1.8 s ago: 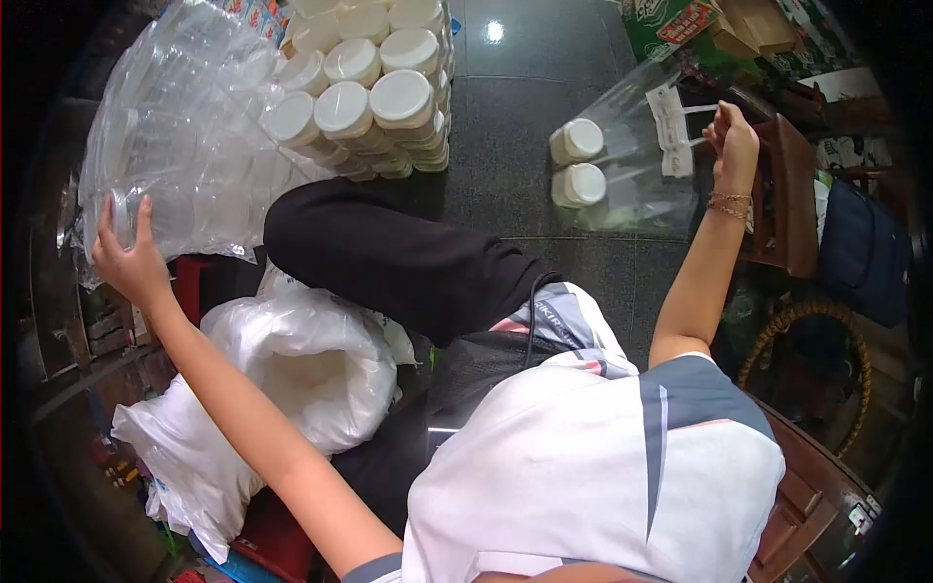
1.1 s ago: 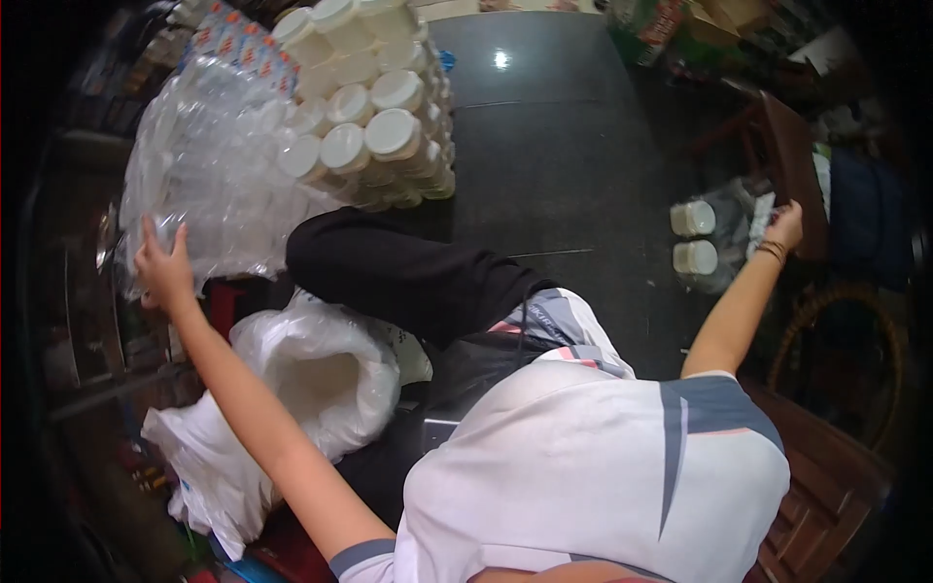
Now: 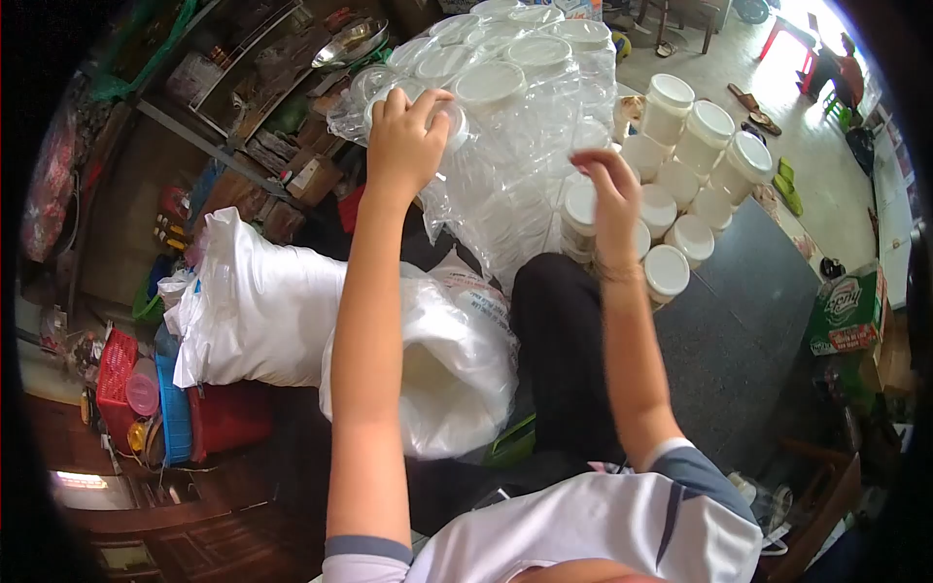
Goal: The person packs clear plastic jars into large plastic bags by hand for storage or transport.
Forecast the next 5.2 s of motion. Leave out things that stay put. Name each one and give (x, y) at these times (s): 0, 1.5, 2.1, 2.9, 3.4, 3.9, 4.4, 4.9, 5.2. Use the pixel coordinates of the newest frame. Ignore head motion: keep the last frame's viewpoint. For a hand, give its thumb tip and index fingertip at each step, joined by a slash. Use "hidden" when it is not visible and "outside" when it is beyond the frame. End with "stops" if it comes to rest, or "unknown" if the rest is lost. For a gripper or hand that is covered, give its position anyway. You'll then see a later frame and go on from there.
left hand: (440, 117)/(447, 97) (422, 102)/(440, 98) (425, 100)/(442, 99) (432, 101)/(437, 103) (428, 96)/(450, 88) (421, 97)/(418, 84) (435, 101)/(425, 100) (394, 81)/(392, 75) (400, 84)/(405, 73)
right hand: (591, 167)/(580, 155) (471, 163)/(501, 153) (440, 169)/(489, 157) (442, 171)/(492, 175) (490, 159)/(506, 163) (568, 156)/(572, 157) (552, 152)/(557, 156) (555, 154)/(559, 158) (557, 158)/(563, 161)

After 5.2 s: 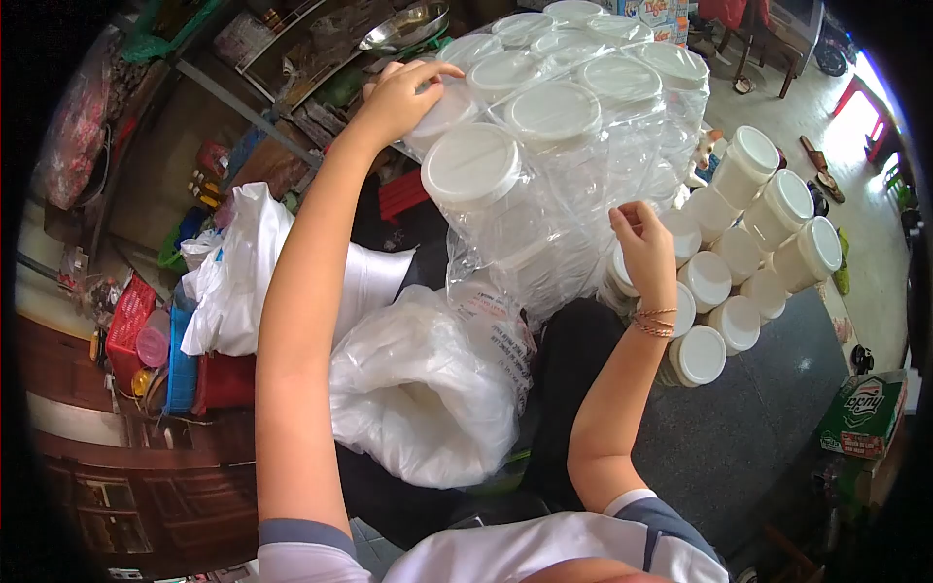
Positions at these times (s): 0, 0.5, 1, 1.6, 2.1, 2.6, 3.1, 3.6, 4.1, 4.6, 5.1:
large plastic-wrapped bundle of empty clear jars: (561, 153) (558, 148) (557, 155) (553, 156) (559, 155) (552, 156) (551, 149) (527, 158) (475, 204) (449, 224) (488, 194)
left hand: (444, 90)/(453, 77) (426, 77)/(432, 80) (380, 109)/(421, 87) (385, 103)/(418, 88) (436, 86)/(429, 54) (403, 113)/(411, 106) (402, 175)/(400, 126) (403, 168)/(401, 136) (432, 160)/(408, 126) (436, 151)/(409, 132) (459, 219)/(460, 220)
right hand: (616, 212)/(622, 215) (622, 217)/(626, 220) (642, 221)/(646, 226) (632, 220)/(638, 224) (623, 216)/(629, 218) (564, 195)/(574, 168) (461, 236)/(472, 197) (463, 232)/(475, 195) (462, 223)/(470, 191) stops

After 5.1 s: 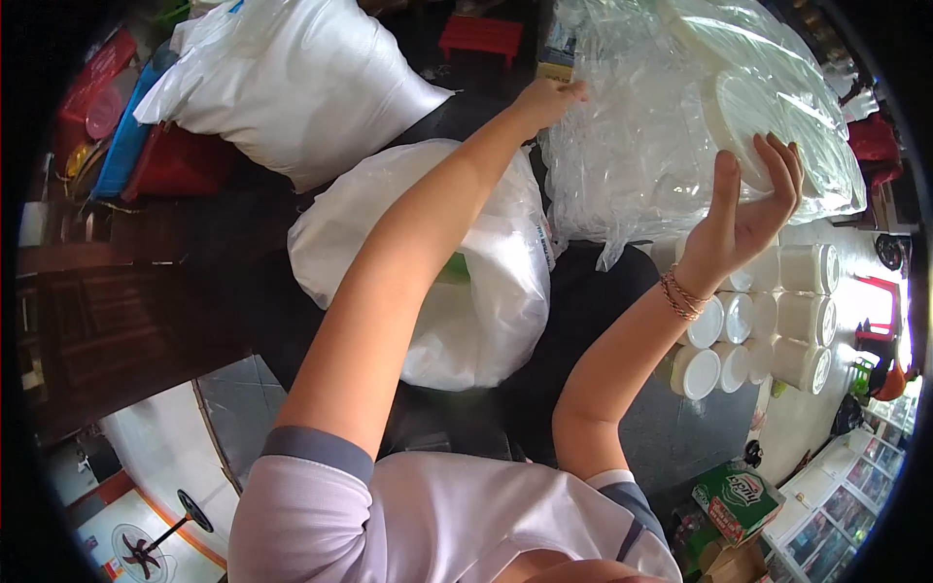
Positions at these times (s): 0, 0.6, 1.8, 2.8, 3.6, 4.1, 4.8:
large plastic-wrapped bundle of empty clear jars: (685, 124) (693, 127) (693, 134) (682, 142) (684, 144) (682, 141) (672, 180)
left hand: (591, 104)/(582, 104) (545, 77)/(551, 104) (583, 136)/(567, 123) (568, 133)/(562, 128) (564, 133)/(561, 134) (551, 135)/(545, 132) (545, 132)/(541, 130)
right hand: (714, 146)/(757, 142) (710, 144)/(760, 145) (705, 139)/(757, 143) (719, 153)/(766, 154) (723, 154)/(768, 154) (556, 166)/(555, 148) (556, 135)/(559, 138)

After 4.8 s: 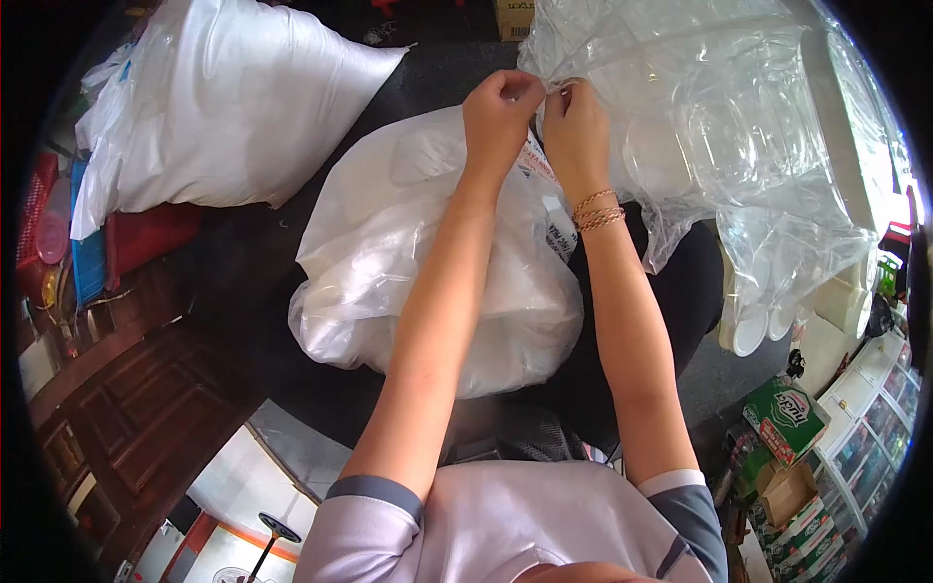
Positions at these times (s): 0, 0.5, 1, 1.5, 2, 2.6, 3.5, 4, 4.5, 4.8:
large plastic-wrapped bundle of empty clear jars: (714, 131) (715, 120) (717, 146) (720, 139) (719, 119) (724, 114) (720, 114) stops
left hand: (540, 86)/(532, 82) (532, 76)/(539, 84) (522, 76)/(543, 78) (529, 79)/(546, 85) (529, 77)/(539, 77) (526, 77)/(546, 78) (547, 84)/(546, 81) (553, 84)/(540, 80) (546, 76)/(546, 77) (545, 81)/(544, 79)

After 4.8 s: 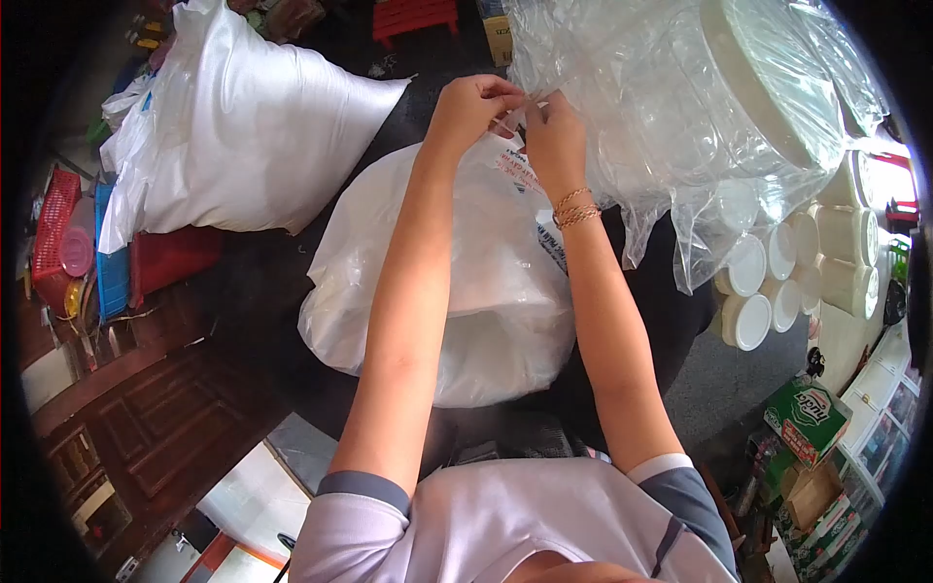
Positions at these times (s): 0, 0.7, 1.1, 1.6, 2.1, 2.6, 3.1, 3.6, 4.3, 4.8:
right hand: (532, 104)/(535, 110) (530, 107)/(532, 104) (538, 98)/(538, 107) (535, 98)/(535, 105) (533, 97)/(531, 105) (532, 102)/(534, 110) (534, 100)/(535, 108) (536, 102)/(535, 111) (536, 138)/(549, 113) (543, 173)/(568, 127)

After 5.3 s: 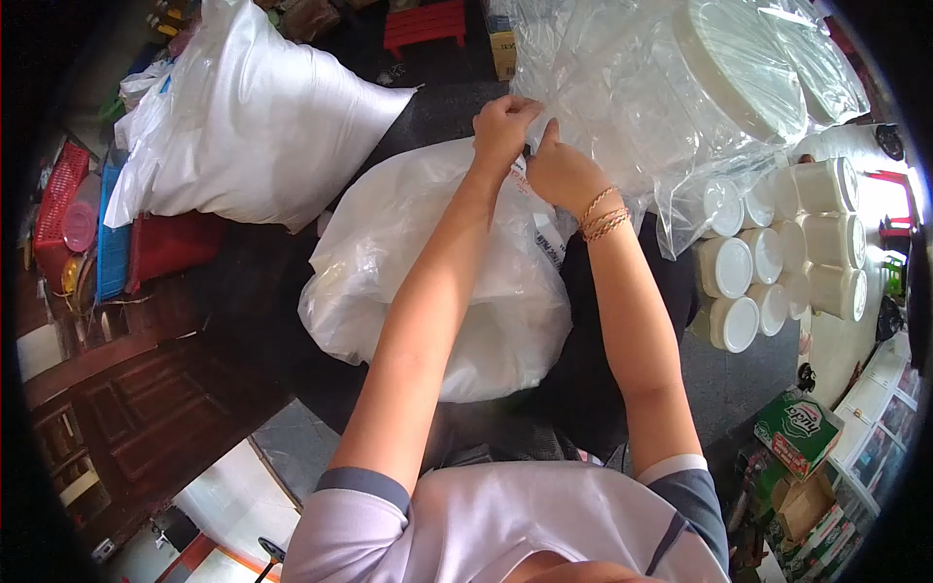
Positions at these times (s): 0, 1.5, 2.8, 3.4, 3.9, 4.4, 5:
large plastic-wrapped bundle of empty clear jars: (671, 87) (671, 99) (672, 110) stops
left hand: (539, 107)/(533, 105) (529, 111)/(525, 106) (476, 89)/(508, 104) (518, 114)/(519, 109) (529, 110)/(529, 104) (534, 110)/(530, 106) (532, 107)/(523, 105)
right hand: (531, 168)/(552, 143) (525, 164)/(544, 148) (524, 113)/(526, 118) (528, 110)/(529, 120) (532, 131)/(538, 122) (534, 135)/(543, 116) (527, 134)/(537, 111)

